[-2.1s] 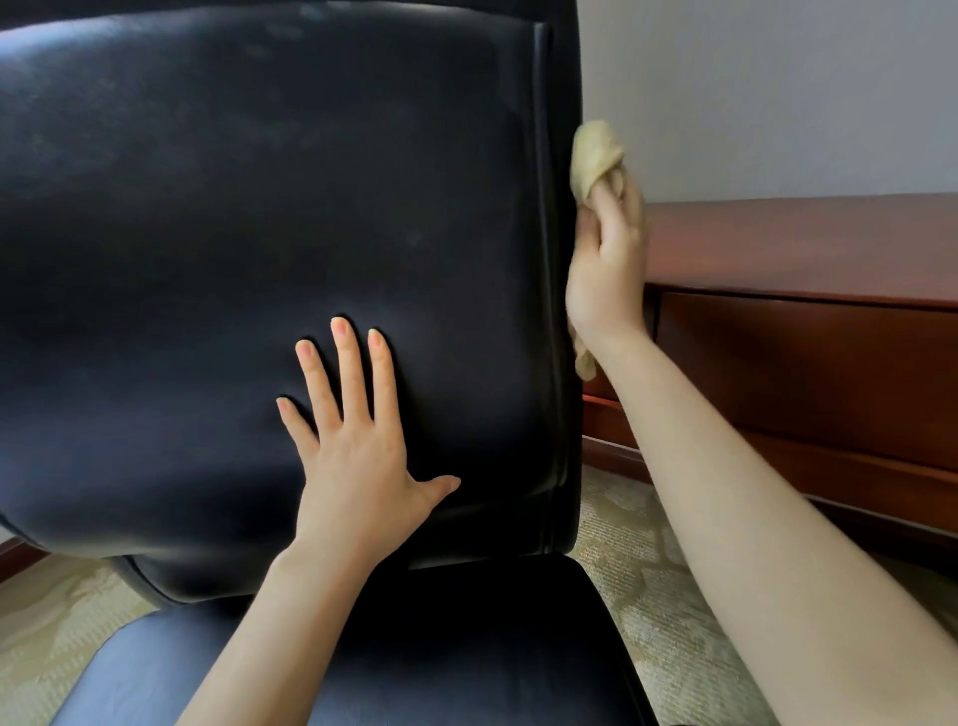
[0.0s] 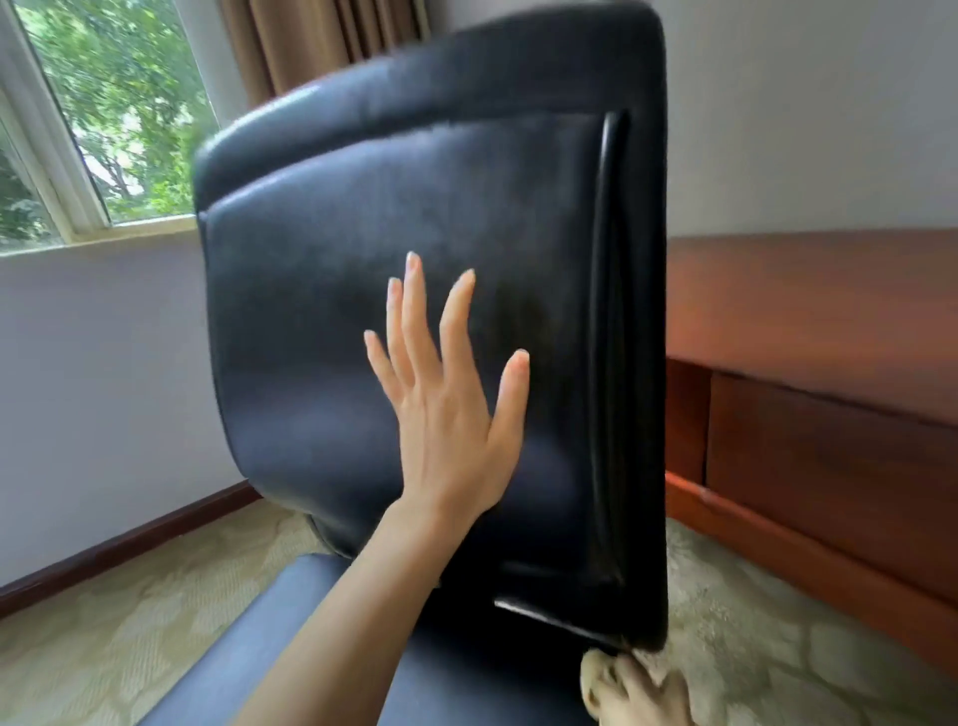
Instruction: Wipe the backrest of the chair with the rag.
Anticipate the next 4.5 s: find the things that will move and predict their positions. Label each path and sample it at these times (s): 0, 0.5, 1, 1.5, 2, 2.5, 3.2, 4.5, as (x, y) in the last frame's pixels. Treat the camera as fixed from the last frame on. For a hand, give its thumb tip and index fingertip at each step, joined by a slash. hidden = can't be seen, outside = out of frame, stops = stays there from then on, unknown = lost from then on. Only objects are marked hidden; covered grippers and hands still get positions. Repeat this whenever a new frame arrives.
black leather swivel chair: (434, 389) (440, 399) (456, 424) (520, 525) hidden hidden hidden hidden

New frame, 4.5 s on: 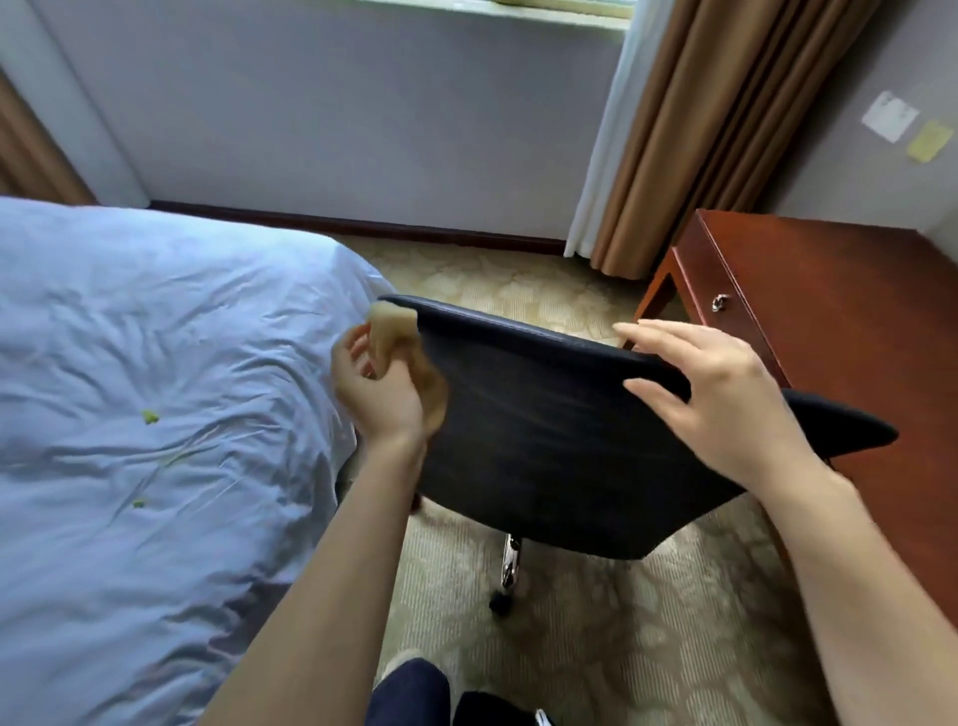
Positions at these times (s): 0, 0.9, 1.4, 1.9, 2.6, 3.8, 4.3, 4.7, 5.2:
yellow rag: (407, 359) (548, 411) (494, 391) (456, 371) (478, 406) (442, 374) (437, 336) (419, 330) (509, 409)
black leather swivel chair: (576, 442) (546, 425) (559, 425) (559, 425) (561, 411) (545, 371) (540, 377) (534, 367) (554, 411)
left hand: (401, 346)/(375, 324) (541, 402)/(538, 376) (498, 404)/(495, 384) (424, 404)/(435, 372) (409, 380)/(391, 341) (389, 358)/(382, 329) (402, 376)/(379, 343) (396, 379)/(379, 345) (410, 376)/(381, 349)
right hand: (628, 382)/(619, 334) (556, 344)/(553, 315) (446, 455)/(494, 384) (465, 389)/(456, 364) (447, 407)/(438, 394) (412, 376)/(395, 364) (402, 320)/(371, 293) (374, 337)/(365, 314) (483, 399)/(462, 378)

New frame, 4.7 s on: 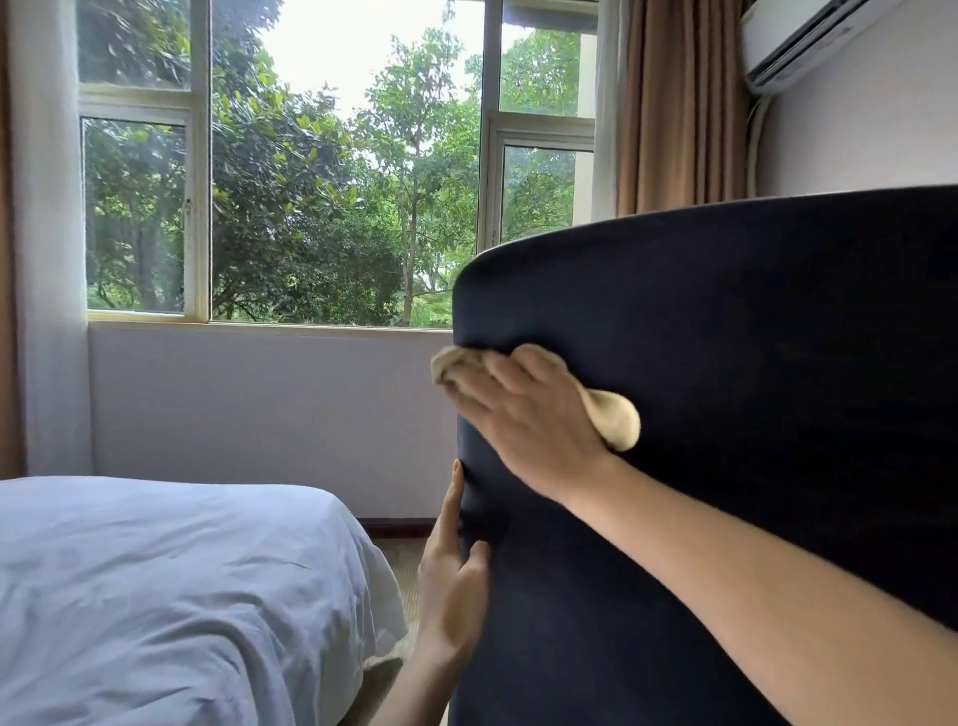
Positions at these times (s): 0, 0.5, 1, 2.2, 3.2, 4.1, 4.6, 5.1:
yellow rag: (539, 392) (749, 452) (735, 342) (783, 397) outside outside outside outside
black leather swivel chair: (696, 486) (780, 533) (767, 505) (779, 518) (737, 518) (719, 522) stops
left hand: (480, 540)/(464, 455) (519, 500)/(487, 420) (618, 514)/(547, 405) (636, 490)/(579, 383) (704, 501)/(630, 385) (727, 458)/(661, 377) (749, 466)/(694, 377) (728, 472)/(695, 376)
right hand: (475, 405)/(452, 393) (697, 442)/(633, 439) (693, 328)/(631, 294) (704, 385)/(662, 367) (917, 226)/(822, 227) outside/(922, 606) outside/(896, 234) outside/(869, 630)

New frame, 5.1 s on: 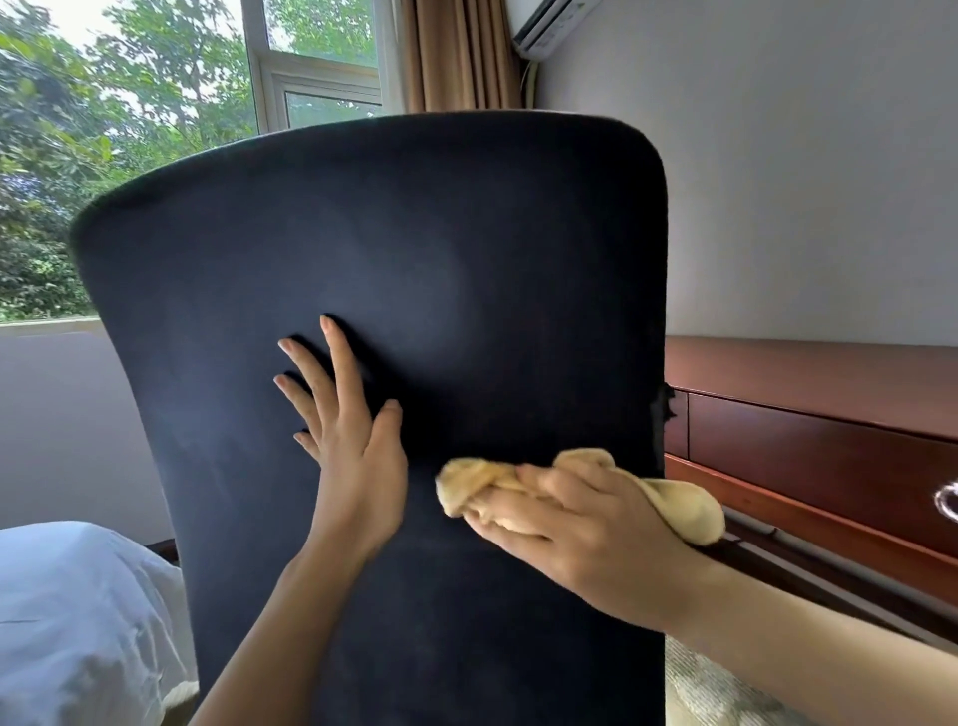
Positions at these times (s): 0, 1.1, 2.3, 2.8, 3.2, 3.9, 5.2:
yellow rag: (576, 491) (567, 471) (479, 549) (589, 656) (506, 447) (461, 661) (653, 699)
black leather swivel chair: (412, 442) (427, 451) (433, 495) (436, 497) (433, 503) (430, 521) (449, 518)
left hand: (379, 399)/(316, 310) (380, 459)/(351, 345) (347, 615)/(346, 487) (345, 606)/(342, 491) (331, 612)/(324, 496) (314, 635)/(280, 531) (431, 645)/(406, 534)
right hand: (524, 498)/(485, 505) (500, 471)/(463, 470) (423, 550)/(393, 542) (542, 674)/(522, 681) (449, 442)/(401, 447) (415, 685)/(383, 686) (615, 713)/(578, 725)

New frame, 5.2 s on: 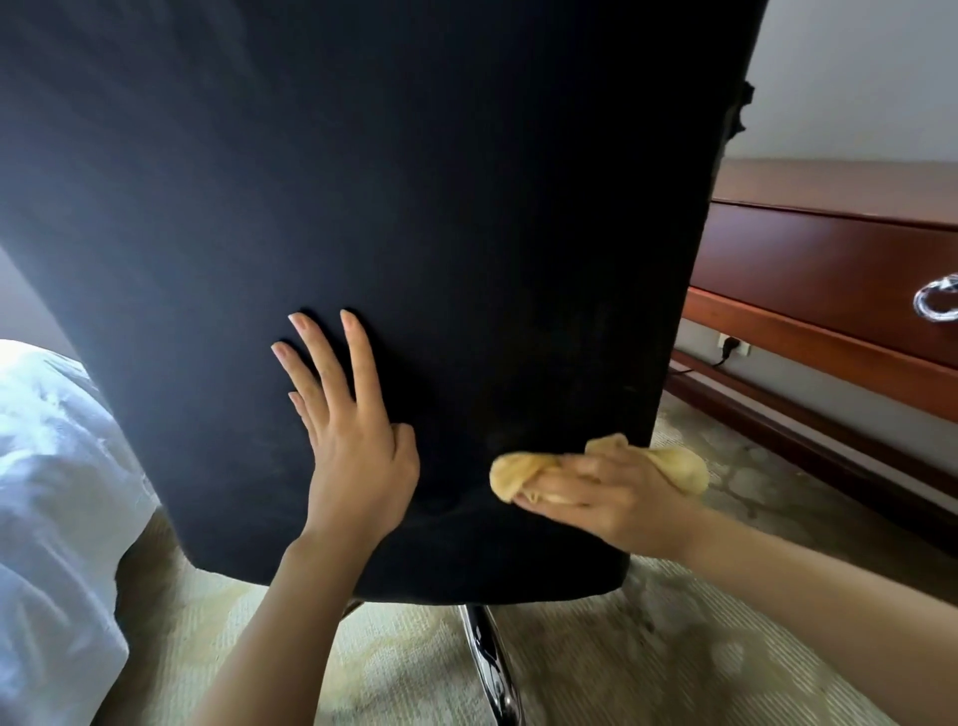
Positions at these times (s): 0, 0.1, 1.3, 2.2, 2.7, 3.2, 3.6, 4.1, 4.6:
yellow rag: (599, 469) (614, 496) (639, 422) (544, 330) (560, 533) (663, 420) (622, 256) (452, 389) (464, 507)
black leather swivel chair: (397, 299) (391, 303) (398, 331) (349, 354) (364, 362) (370, 331) (387, 335) (354, 361) (306, 362)
left hand: (382, 426)/(343, 312) (380, 424)/(343, 312) (378, 427)/(351, 317) (356, 439)/(341, 324) (352, 440)/(337, 328) (355, 444)/(339, 328) (352, 443)/(344, 324) (295, 484)/(274, 376) (268, 535)/(243, 431)
right hand: (561, 480)/(526, 491) (581, 511)/(547, 523) (576, 437)/(566, 438) (495, 333)/(466, 322) (522, 551)/(497, 557) (621, 425)/(582, 432) (554, 262)/(513, 260) (408, 383)/(369, 376) (426, 529)/(425, 532)

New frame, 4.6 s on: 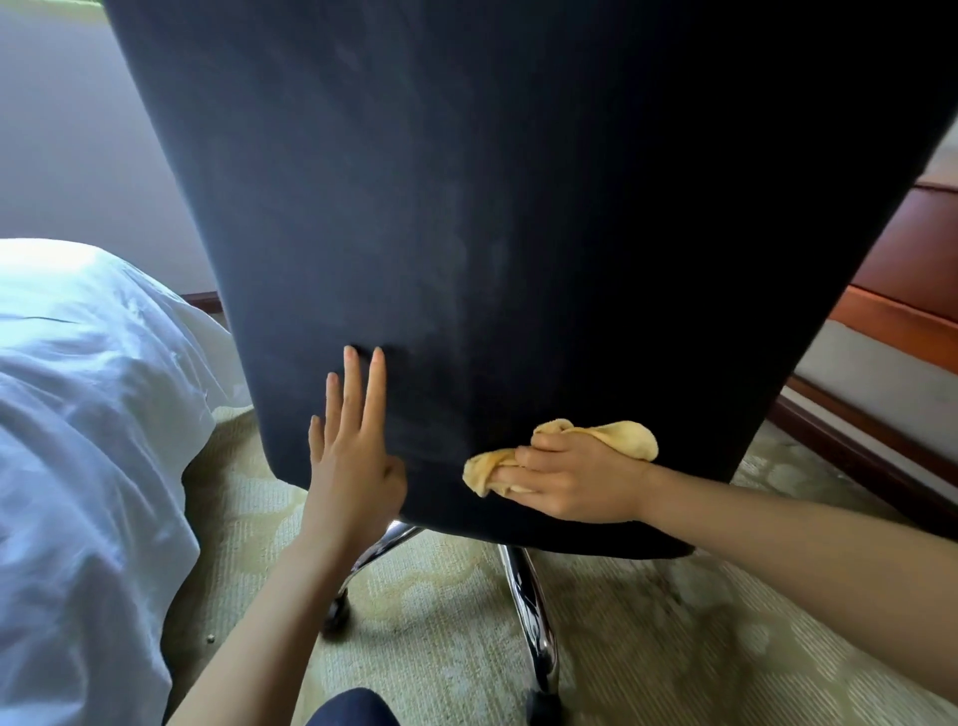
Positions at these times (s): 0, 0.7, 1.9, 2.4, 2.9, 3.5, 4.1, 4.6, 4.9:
yellow rag: (558, 452) (465, 49) (450, 504) (365, 478) (354, 522) (412, 518) (407, 503) (412, 511) (389, 468)
black leather swivel chair: (509, 269) (504, 224) (483, 310) stops
left hand: (373, 453)/(370, 348) (364, 397)/(335, 284) (401, 483)/(384, 457) (320, 472)/(335, 440) (323, 433)/(378, 432) (353, 474)/(363, 476) (355, 445)/(372, 443) (363, 463)/(374, 459) (314, 439)/(315, 418)
right hand: (522, 467)/(513, 472) (399, 36)/(340, 30) (428, 470)/(403, 417) (422, 435)/(401, 405) (401, 480)/(384, 456) (425, 477)/(450, 453) (474, 458)/(463, 423) (447, 464)/(445, 422) (407, 428)/(440, 390)

